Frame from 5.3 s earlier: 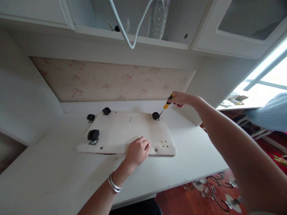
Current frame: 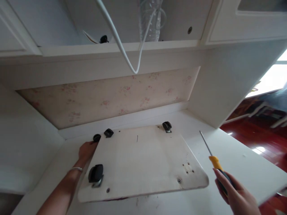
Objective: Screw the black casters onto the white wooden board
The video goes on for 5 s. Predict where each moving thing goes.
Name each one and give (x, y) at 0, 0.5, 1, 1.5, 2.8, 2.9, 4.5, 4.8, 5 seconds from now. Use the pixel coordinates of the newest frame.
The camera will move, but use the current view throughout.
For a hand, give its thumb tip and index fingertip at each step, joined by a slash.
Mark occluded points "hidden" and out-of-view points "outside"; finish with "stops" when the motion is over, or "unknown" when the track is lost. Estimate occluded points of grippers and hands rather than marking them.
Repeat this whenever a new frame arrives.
yellow and black screwdriver: (216, 163) (215, 163) (214, 162) (210, 157) (204, 163) (204, 164) hidden (187, 142) (189, 145)
black caster wheel: (97, 139) (98, 137) (92, 142) (79, 151) (185, 163) (184, 163) hidden (176, 144) (176, 144)

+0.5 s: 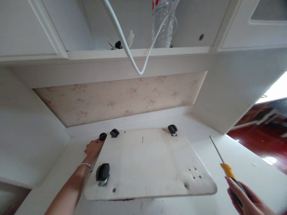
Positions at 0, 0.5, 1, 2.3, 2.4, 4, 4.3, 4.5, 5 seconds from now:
yellow and black screwdriver: (225, 170) (224, 169) (219, 163) (213, 170) (213, 171) hidden (194, 146) (196, 150) (228, 185)
black caster wheel: (103, 137) (98, 141) (89, 149) (193, 168) (192, 168) hidden (183, 148) stops

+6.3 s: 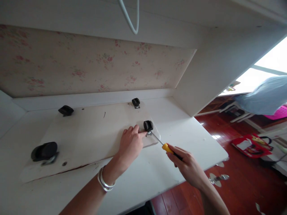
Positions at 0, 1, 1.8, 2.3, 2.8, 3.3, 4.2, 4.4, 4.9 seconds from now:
yellow and black screwdriver: (167, 148) (171, 153) (167, 149) stops
left hand: (139, 135)/(147, 134) (140, 135)/(147, 134) (140, 135)/(145, 135) (140, 137)/(146, 134) (140, 137)/(146, 135) (141, 138)/(146, 136) (141, 138)/(146, 135) (140, 139)/(146, 135) (137, 147)/(145, 140)
right hand: (168, 152)/(164, 145) (173, 158)/(167, 150) (168, 153)/(163, 146) stops

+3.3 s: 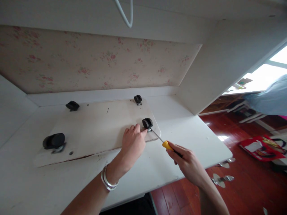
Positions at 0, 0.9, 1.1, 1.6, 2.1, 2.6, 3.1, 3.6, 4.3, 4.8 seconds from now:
yellow and black screwdriver: (167, 145) (166, 145) (167, 145) (166, 146) (167, 147) (167, 148) (167, 148) (168, 149) (176, 144) (173, 139)
left hand: (141, 133)/(147, 131) (141, 133)/(147, 131) (141, 134)/(147, 131) (137, 141)/(145, 135) (140, 140)/(147, 134) (141, 139)/(147, 134) (136, 138)/(142, 137) (138, 137)/(145, 133) (141, 135)/(147, 134) (140, 135)/(148, 133)
right hand: (168, 149)/(163, 143) (167, 149)/(164, 143) (168, 149)/(164, 143) (167, 149)/(165, 143) (168, 151)/(166, 144) (168, 152)/(166, 146) (168, 151)/(165, 146) (169, 152)/(165, 147) (177, 147)/(175, 144) (175, 140)/(170, 136)

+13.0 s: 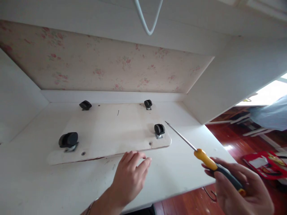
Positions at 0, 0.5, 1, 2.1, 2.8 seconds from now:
yellow and black screwdriver: (203, 157) (197, 140) (184, 133) (178, 132) (171, 127)
left hand: (147, 162)/(152, 160) (150, 154)/(155, 148) (152, 149)/(157, 144) (155, 150)/(160, 145) (152, 156)/(158, 150)
right hand: (212, 168)/(224, 164) (209, 136)/(219, 132) (190, 128)/(197, 124) (182, 126)/(187, 123) (177, 121)/(174, 114)

